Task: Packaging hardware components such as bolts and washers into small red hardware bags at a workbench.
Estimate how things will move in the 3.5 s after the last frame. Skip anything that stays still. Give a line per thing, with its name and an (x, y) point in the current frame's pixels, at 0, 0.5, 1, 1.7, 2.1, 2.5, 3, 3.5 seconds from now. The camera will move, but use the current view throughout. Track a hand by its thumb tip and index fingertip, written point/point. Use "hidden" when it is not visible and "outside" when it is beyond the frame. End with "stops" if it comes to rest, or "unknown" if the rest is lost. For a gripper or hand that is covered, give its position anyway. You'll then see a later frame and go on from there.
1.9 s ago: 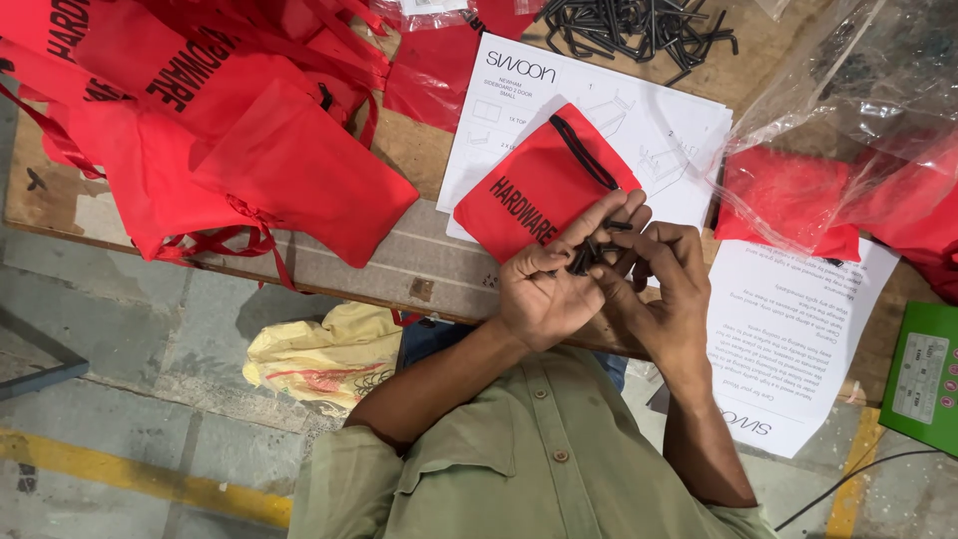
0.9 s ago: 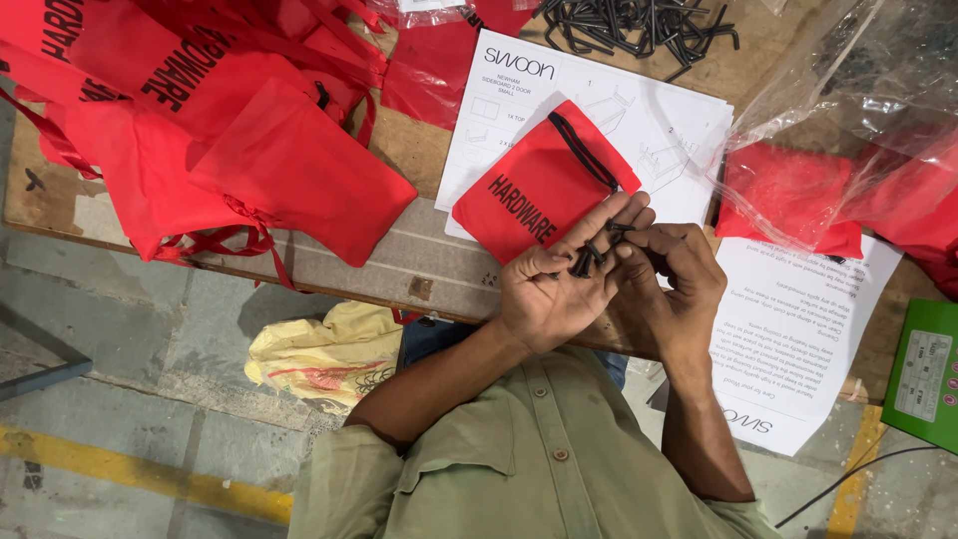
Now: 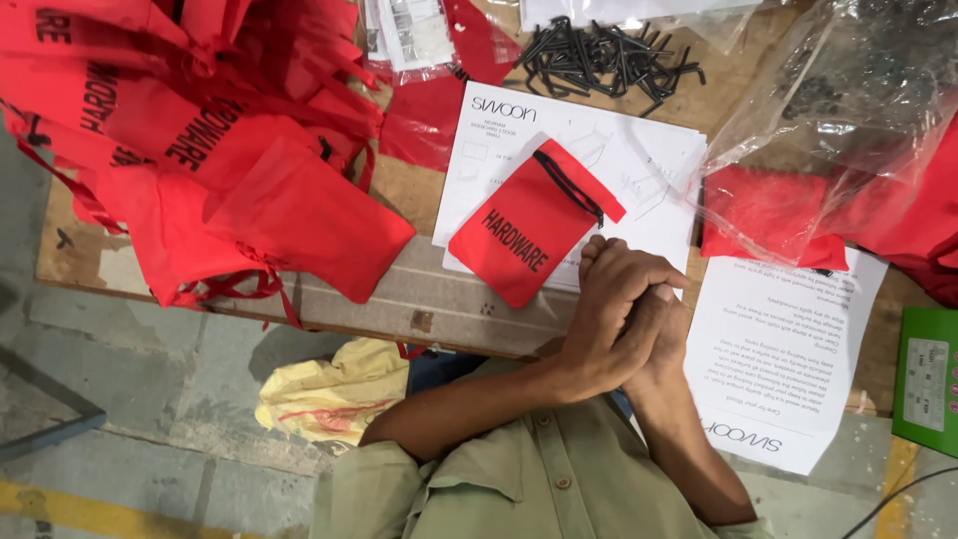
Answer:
red HARDWARE drawstring bag: (531, 222) (568, 242) (588, 256) (621, 267) (583, 236) (632, 258) (664, 265) (638, 253)
handful of black bolts: (640, 272) (669, 271) (634, 282) hidden hidden hidden hidden hidden
left hand: (663, 291)/(680, 280) (556, 227)/(586, 208) (617, 289)/(614, 258) (571, 293)/(616, 283) (526, 242)/(571, 229) (581, 265)/(632, 245) (666, 321)/(723, 305) (678, 326)/(736, 316)
right hand: (666, 263)/(620, 244) (700, 249)/(659, 242) (661, 267)/(639, 263) (686, 263)/(608, 257) (628, 350)/(618, 317) (919, 381)/(954, 356) (908, 424)/(954, 409) (932, 454)/outside

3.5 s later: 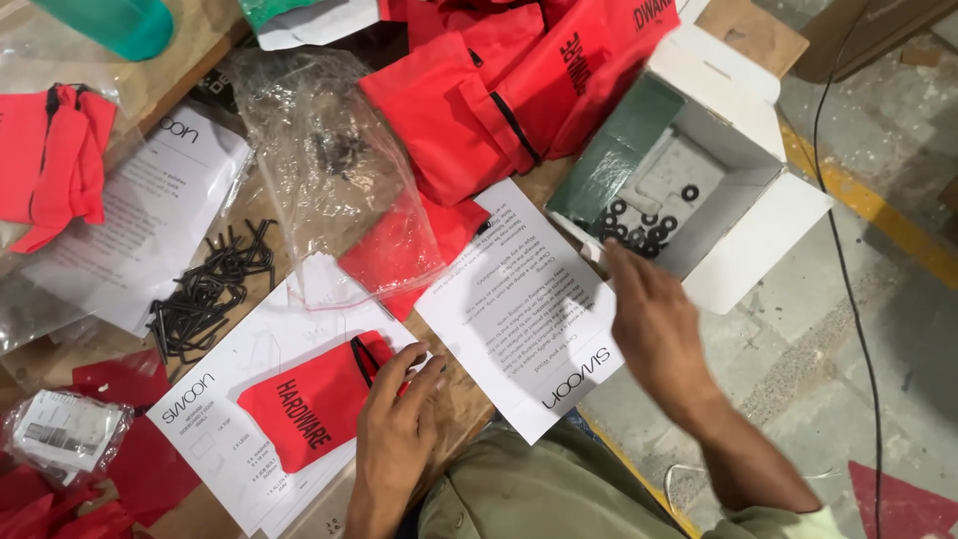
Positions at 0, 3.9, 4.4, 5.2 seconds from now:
left hand: (424, 399)/(438, 355) (450, 402)/(447, 386) (444, 397)/(441, 381) (322, 429)/(344, 373)

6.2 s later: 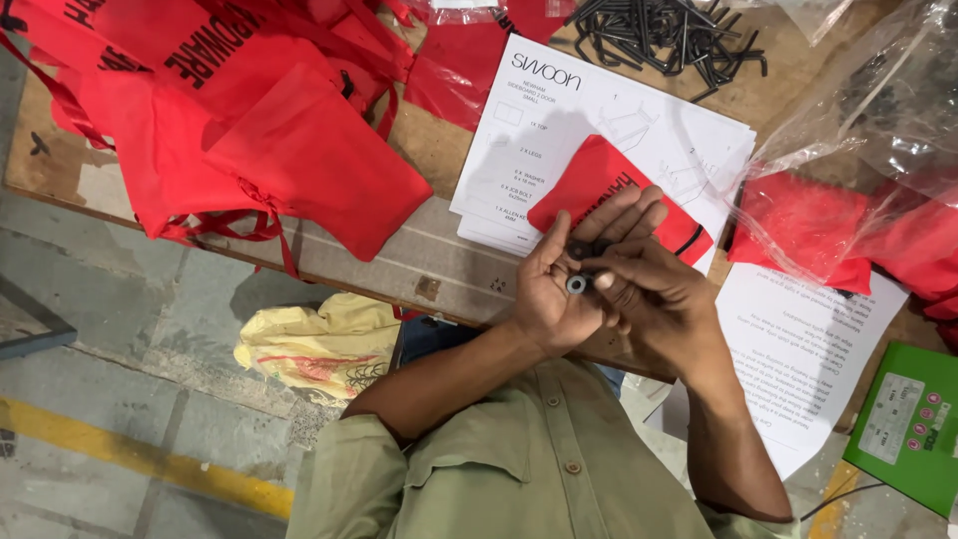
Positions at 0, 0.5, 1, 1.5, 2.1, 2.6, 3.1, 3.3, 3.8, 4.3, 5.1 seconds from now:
handful of black washers: (581, 266) (589, 268) (589, 272) (585, 267) (589, 265) (582, 268) (583, 271) (587, 267) (591, 254) (595, 252) (599, 254)
left hand: (558, 209)/(632, 191) (560, 218)/(629, 197) (561, 220)/(627, 199) (556, 216)/(623, 195) (561, 217)/(629, 194) (584, 247)/(617, 202) (556, 218)/(623, 201) stops
right hand: (605, 282)/(591, 263) (654, 223)/(645, 208) (640, 243)/(641, 216) (638, 264)/(640, 230) (655, 237)/(658, 237) (600, 285)/(601, 246) (623, 234)/(629, 212) (625, 245)/(631, 220) (618, 266)/(624, 241) (617, 291)/(614, 262) (639, 268)/(643, 256)

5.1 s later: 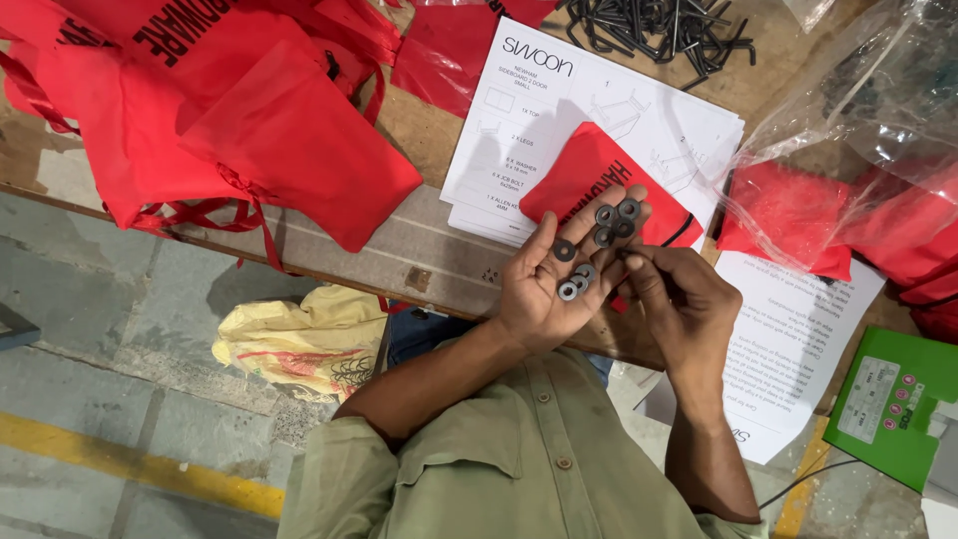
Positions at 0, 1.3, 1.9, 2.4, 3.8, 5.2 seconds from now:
handful of black washers: (593, 249) (594, 254) (607, 236) (611, 232) (598, 256) (607, 258)
left hand: (548, 209)/(620, 189) (549, 213)/(624, 196) (548, 216)/(619, 199) (563, 218)/(626, 201) (547, 236)/(609, 218) (554, 239)/(620, 225)
right hand: (632, 263)/(636, 250) (597, 255)/(604, 232) (582, 308)/(581, 274) (655, 346)/(659, 313) (698, 299)/(672, 244) (629, 278)/(638, 236)

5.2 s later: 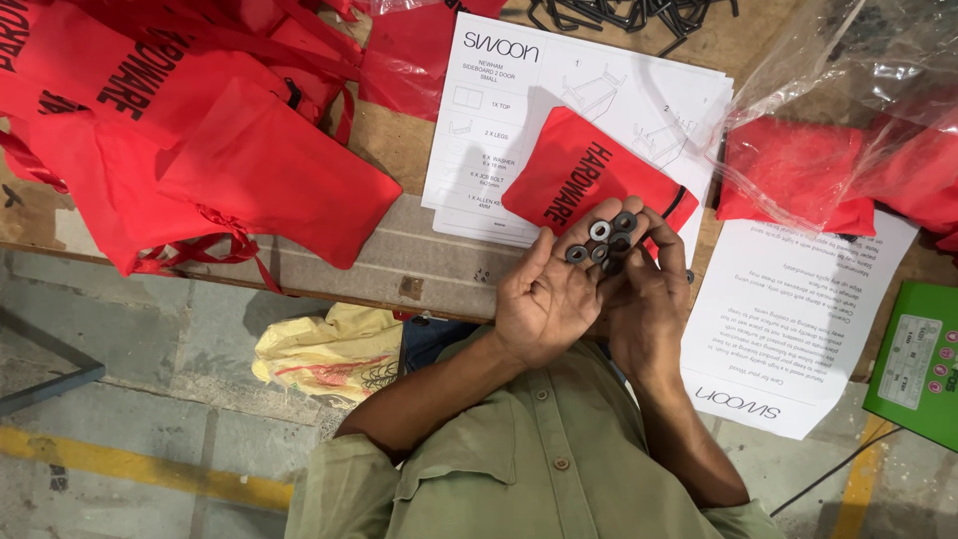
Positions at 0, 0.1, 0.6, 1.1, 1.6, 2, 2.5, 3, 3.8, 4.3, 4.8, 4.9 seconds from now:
red HARDWARE drawstring bag: (593, 183) (593, 183) (593, 183) (593, 183) (615, 198) (631, 195) (630, 206) (653, 219) (629, 221) (620, 214) stops
handful of black washers: (605, 241) (605, 241) (602, 243) (674, 269) (735, 292) (699, 259) (679, 250) (686, 275) (631, 265) (621, 254) hidden hidden
left hand: (546, 229)/(615, 205) (546, 229)/(614, 205) (548, 227)/(614, 210) (684, 286)/(700, 278) (671, 238)/(679, 201) (665, 242)/(683, 200) (671, 249)/(692, 211) (658, 239)/(668, 208) (633, 261)/(643, 225) (618, 250)/(629, 219) stops
right hand: (635, 258)/(642, 212) (636, 256)/(640, 213) (659, 255)/(637, 226) (678, 266)/(635, 233) (776, 274)/(738, 250) (729, 242)/(686, 223) (731, 228)/(676, 222) (735, 254)/(674, 244) (672, 247)/(634, 229) (668, 232)/(617, 214) (686, 231)/(619, 205) (699, 231)/(612, 210)

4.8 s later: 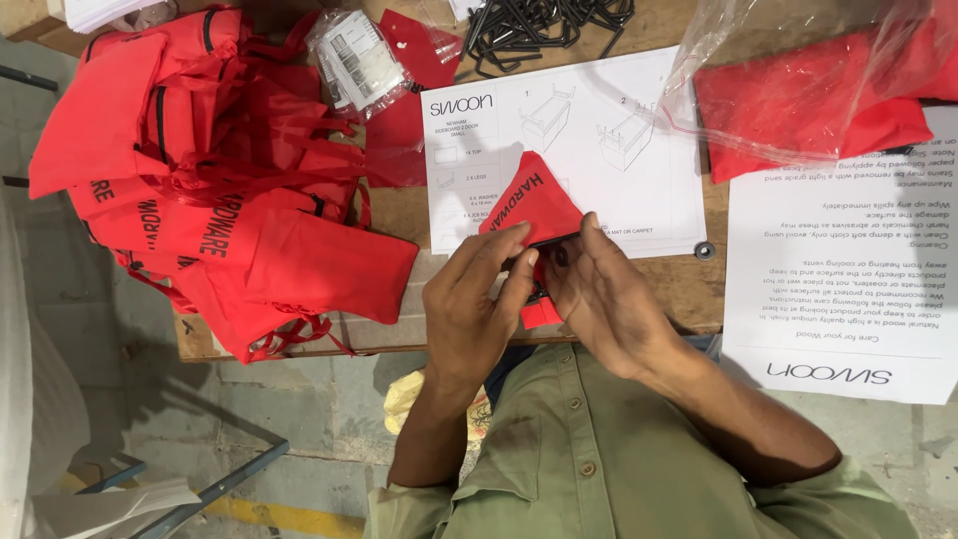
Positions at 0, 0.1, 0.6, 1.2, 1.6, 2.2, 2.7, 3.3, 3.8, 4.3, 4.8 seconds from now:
red HARDWARE drawstring bag: (533, 219) (532, 216) (514, 236) (523, 225) (527, 224) (557, 232) stops
clear plastic packet of white labels: (359, 58) (359, 58) (359, 58) (359, 58) (359, 58) (342, 42) (350, 8) (551, 43) (516, 214) (496, 207) (541, 249)
left hand: (532, 254)/(525, 223) (531, 254)/(524, 223) (521, 257)/(509, 227) (571, 256)/(568, 229) (561, 299)/(560, 286) (475, 347)/(472, 332) (457, 314)/(449, 294) (420, 245)/(429, 210) (431, 276)/(466, 213) (491, 231)/(490, 201) (496, 254)/(490, 217)
right hand: (595, 215)/(541, 210) (605, 212)/(534, 216) (587, 222)/(533, 245) (562, 217)/(562, 195) (468, 261)/(467, 239) (344, 115)/(332, 88) (358, 16)/(374, 32) (599, 103)/(604, 138) (547, 202)/(552, 204) (539, 223)/(553, 207) (554, 296)/(541, 260)

